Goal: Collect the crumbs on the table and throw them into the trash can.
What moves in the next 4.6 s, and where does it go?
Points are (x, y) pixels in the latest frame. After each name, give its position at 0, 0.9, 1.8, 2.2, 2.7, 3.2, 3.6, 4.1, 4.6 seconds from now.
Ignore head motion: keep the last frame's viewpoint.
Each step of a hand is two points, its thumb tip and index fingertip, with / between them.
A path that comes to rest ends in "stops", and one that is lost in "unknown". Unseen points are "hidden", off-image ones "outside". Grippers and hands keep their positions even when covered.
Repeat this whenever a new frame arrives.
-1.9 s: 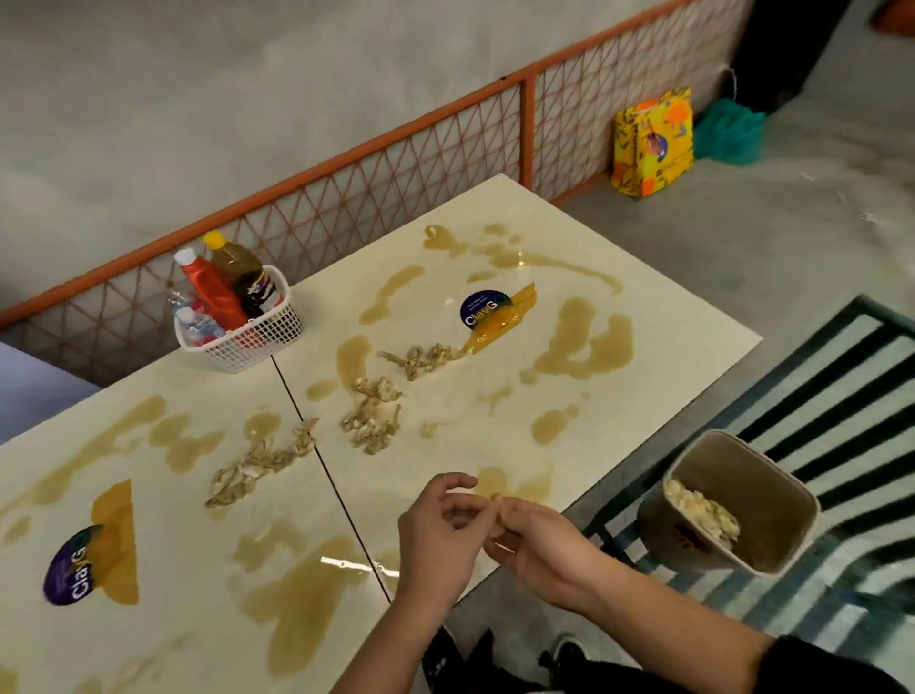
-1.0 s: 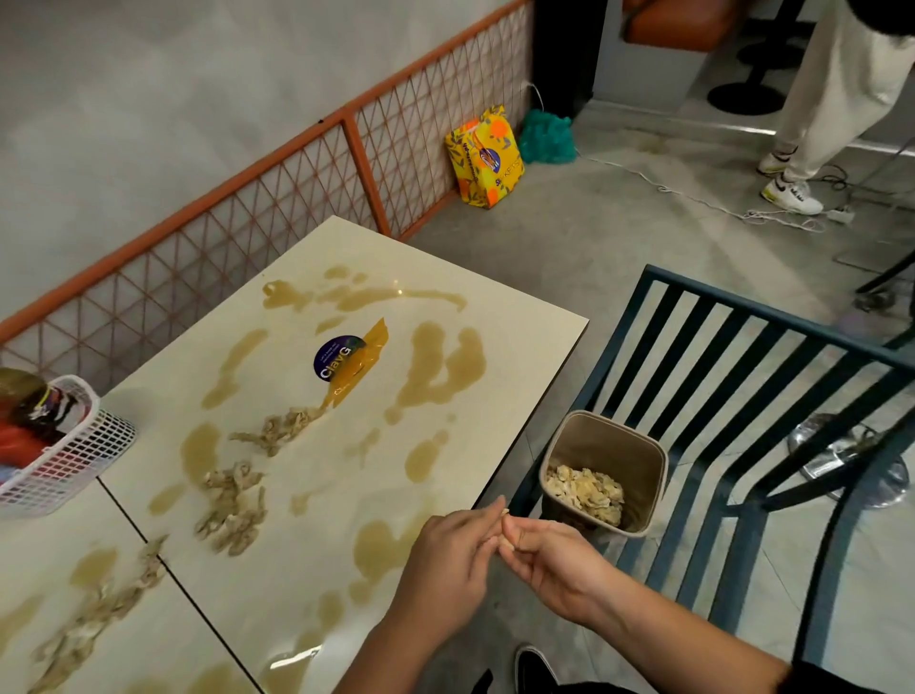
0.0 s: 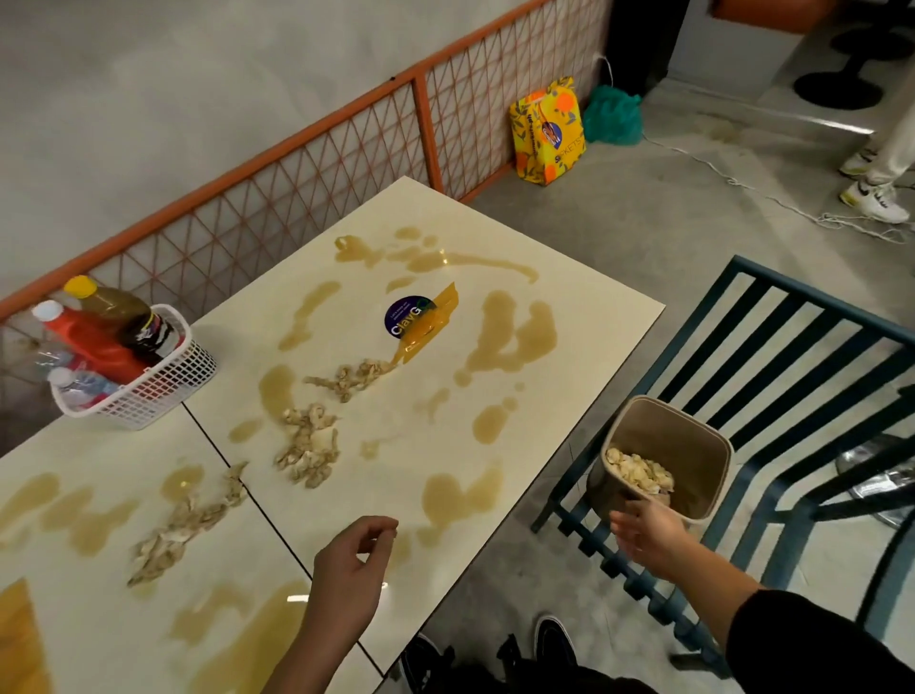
clump of beige food scraps: (149, 564) (149, 564) (140, 565) (140, 580) (156, 608) (212, 630) (325, 595) (463, 547) (533, 519)
small brown crumb: hidden hidden hidden hidden (310, 564) (332, 554) stops
left hand: (386, 536)/(399, 529) (215, 615)/(221, 613) (149, 586)/(147, 568) (144, 578)/(145, 580) (153, 607)/(147, 590) (204, 596)/(195, 629) (337, 571)/(345, 564) (487, 520)/(504, 536) (535, 456)/(523, 500)
right hand: (636, 513)/(623, 515) (333, 513)/(328, 504) (318, 532)/(320, 536) (295, 563)/(309, 561) (242, 584)/(239, 585) (324, 553)/(326, 566) (517, 503)/(503, 499) (706, 467)/(678, 471) (591, 490)/(568, 516)

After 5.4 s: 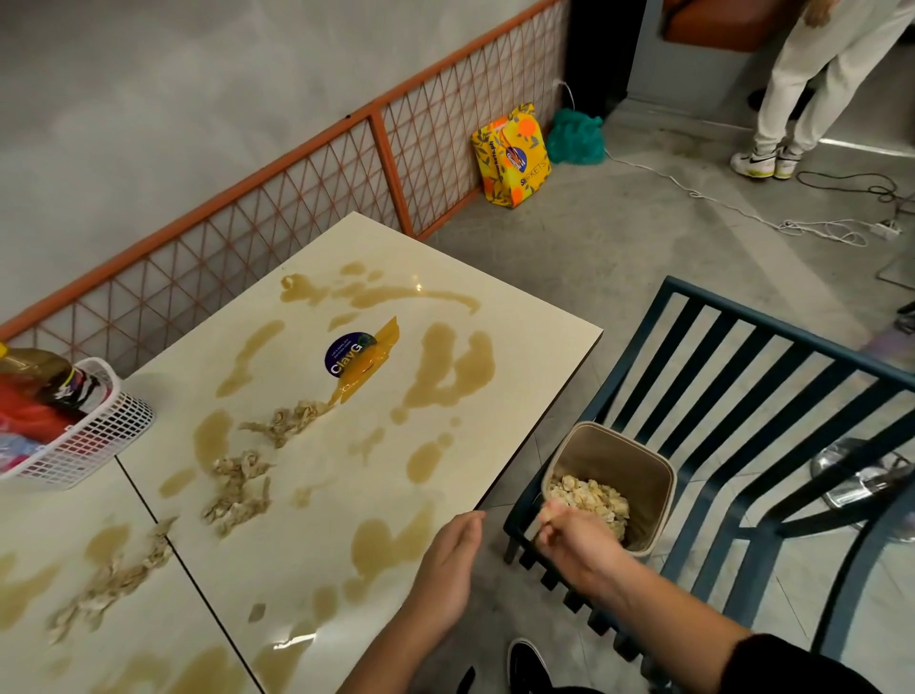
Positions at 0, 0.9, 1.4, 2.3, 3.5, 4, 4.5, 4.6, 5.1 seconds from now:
small brown crumb: (257, 612) (257, 612) (257, 612) hidden hidden hidden hidden hidden (427, 533)
whitish food scraps: (91, 598) (91, 598) (91, 598) (91, 598) (91, 598) (111, 609) (107, 607) (131, 600) (188, 592)
left hand: (479, 519)/(493, 515) (324, 598)/(337, 604) (195, 686)/(210, 691) (40, 632)/(38, 616) (99, 639)/(102, 637) (90, 645)/(92, 637) (109, 621)/(120, 608) (126, 615)/(140, 601) (190, 601)/(212, 594)
right hand: (543, 520)/(542, 513) (453, 533)/(447, 542) (278, 614)/(280, 602) (244, 619)/(244, 627) (210, 620)/(197, 624) (244, 625)/(226, 636) (257, 581)/(245, 609) (270, 569)/(258, 597) (438, 531)/(425, 545)

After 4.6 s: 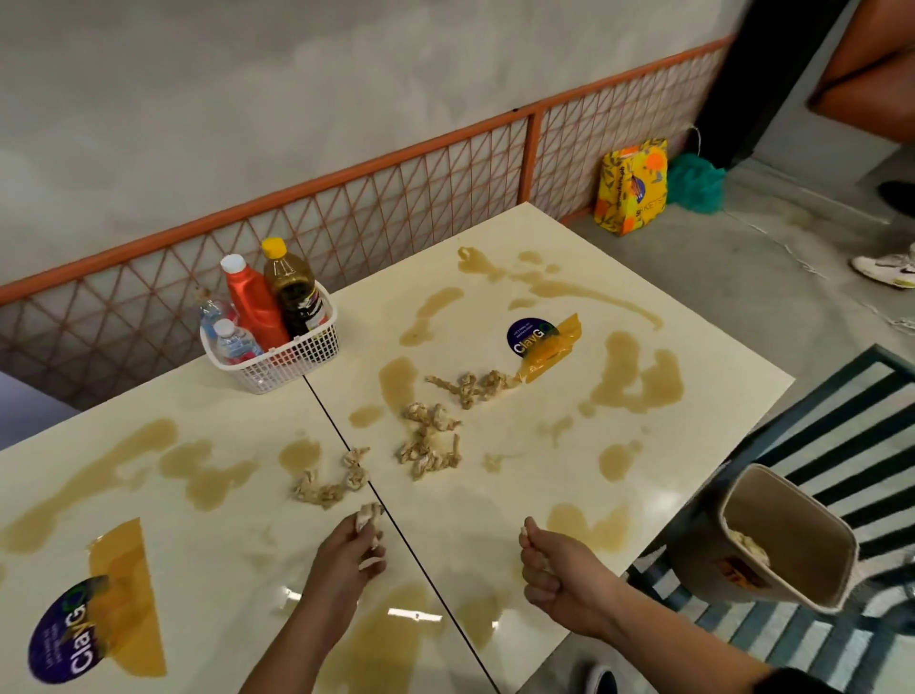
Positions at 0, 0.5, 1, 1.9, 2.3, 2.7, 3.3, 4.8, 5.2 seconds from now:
whitish food scraps: (367, 517) (440, 524) (515, 546) (592, 548) (595, 557) (684, 582) (710, 601) (733, 569) (713, 557)
left hand: (372, 530)/(382, 520) (457, 534)/(472, 533) (541, 554)/(550, 548) (617, 547)/(630, 541) (631, 560)/(632, 554) (721, 588)/(722, 594) (721, 599)/(741, 578) (760, 567)/(754, 572) (757, 573)/(755, 560)
right hand: (525, 525)/(527, 549) (694, 534)/(676, 544) (830, 555)/(824, 564) (838, 592)/(810, 589) (810, 521)/(799, 541) (727, 576)/(693, 600) (727, 599)/(700, 587) (727, 570)/(713, 564) (722, 551)/(692, 543)

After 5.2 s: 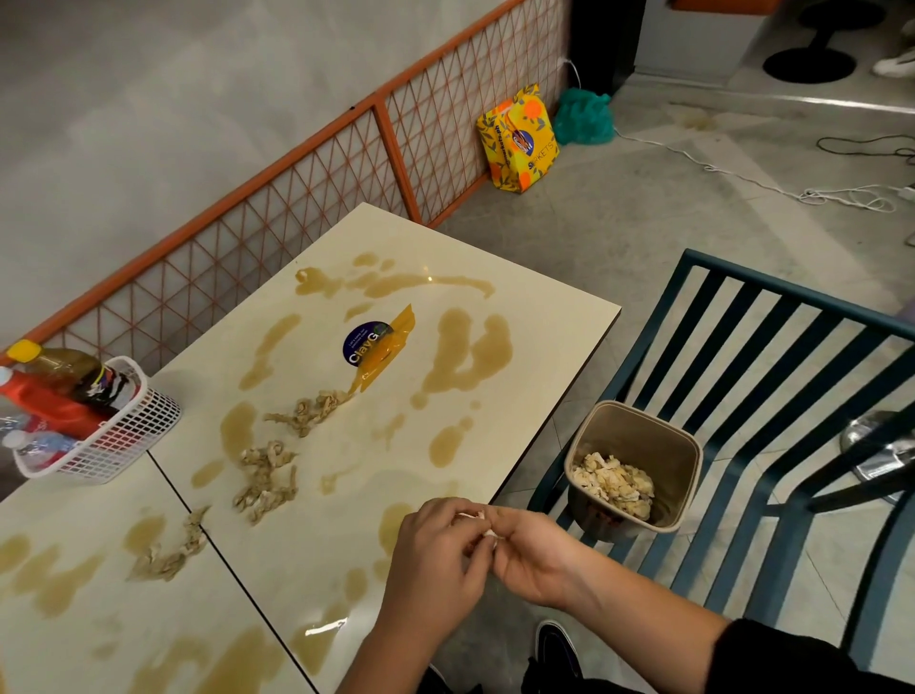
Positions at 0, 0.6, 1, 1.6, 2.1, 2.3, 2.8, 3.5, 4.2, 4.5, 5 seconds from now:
whitish food scraps: (483, 527) (528, 499) hidden hidden hidden hidden hidden hidden hidden hidden hidden
bunch of tan food scraps: (329, 401) (329, 401) (329, 401) (329, 401) (329, 401) (328, 400) (314, 474) (288, 599) (427, 539) (475, 518) (558, 482)
chunky pale food scraps: (149, 564) (149, 564) (149, 564) (149, 564) (149, 564) (149, 564) (149, 564) (146, 570) outside (117, 666) (281, 611)
left hand: (486, 540)/(493, 525) (438, 520)/(445, 514) (352, 545)/(364, 540) (246, 586)/(256, 583) (178, 678)/(180, 670) outside (138, 683)/(147, 684) (138, 589)/(146, 569) outside/(87, 673) (116, 641)/(120, 653) (260, 612)/(254, 621)
right hand: (480, 521)/(452, 522) (522, 502)/(512, 506) (636, 449)/(618, 477) (409, 468)/(403, 470) (343, 420)/(343, 404) (340, 423)/(347, 407) (311, 481)/(319, 476) (286, 583)/(288, 571) (288, 559)/(275, 548) (322, 526)/(320, 552) (557, 497)/(551, 474)

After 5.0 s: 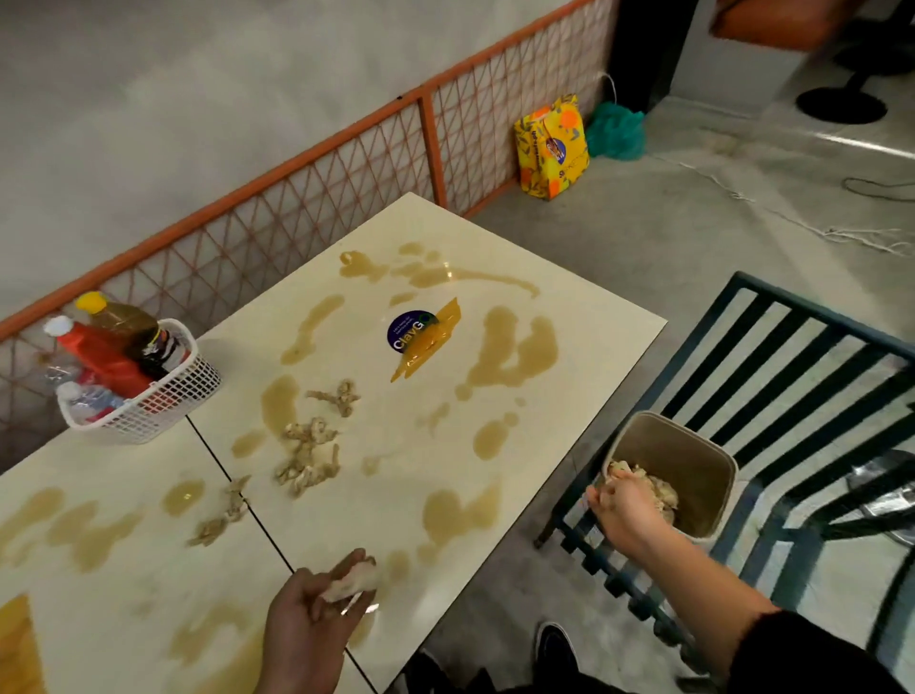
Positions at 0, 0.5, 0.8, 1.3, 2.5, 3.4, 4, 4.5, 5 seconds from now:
chunky pale food scraps: (353, 581) (433, 587) (566, 559) (586, 533) (667, 480) hidden hidden hidden hidden
small tan food scraps: (325, 471) (325, 471) (325, 471) (325, 471) (325, 471) (325, 471) (330, 467) (314, 515) (337, 540)
left hand: (334, 579)/(330, 587) (442, 547)/(445, 568) (572, 550)/(556, 563) (597, 535)/(599, 508) (467, 515)/(479, 510) (263, 573)/(276, 571) (195, 672)/(206, 677) (193, 599)/(204, 600) (213, 533)/(214, 528)
right hand: (608, 498)/(602, 475) (639, 475)/(634, 480) (554, 526)/(509, 554) (560, 510)/(534, 525) (670, 479)/(665, 480) (419, 502)/(405, 510) (342, 496)/(331, 483) (296, 532)/(307, 530) (328, 550)/(318, 541)

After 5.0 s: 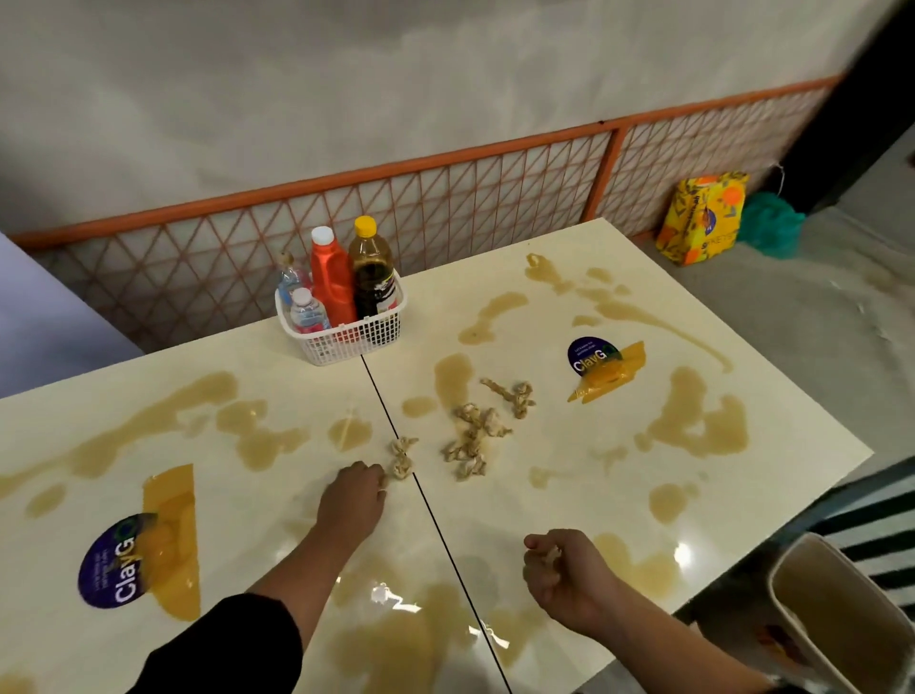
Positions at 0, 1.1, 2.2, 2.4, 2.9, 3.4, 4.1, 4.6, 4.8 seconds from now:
small tan food scraps: (550, 557) hidden (832, 625) hidden hidden hidden hidden hidden hidden
stringy beige food scraps: (380, 479) (387, 565) hidden hidden hidden (827, 595) hidden hidden hidden
curled tan food scrap: (522, 391) (522, 391) (522, 391) (522, 391) (522, 391) (522, 391) (522, 391) (522, 391) (545, 391)
left hand: (383, 486)/(381, 481) (390, 531)/(399, 552) (601, 548)/(616, 583) (647, 573)/(651, 615) (803, 643)/(817, 616) (709, 602)/(722, 585) (580, 528)/(591, 526) (513, 520)/(524, 518) (509, 489)/(520, 489)
right hand: (538, 563)/(533, 550) (496, 546)/(475, 548) (841, 615)/(815, 625) (880, 602)/(846, 609) (796, 612)/(760, 625) (865, 604)/(822, 599) (613, 448)/(599, 446) (524, 404)/(523, 394) (540, 394)/(533, 390)

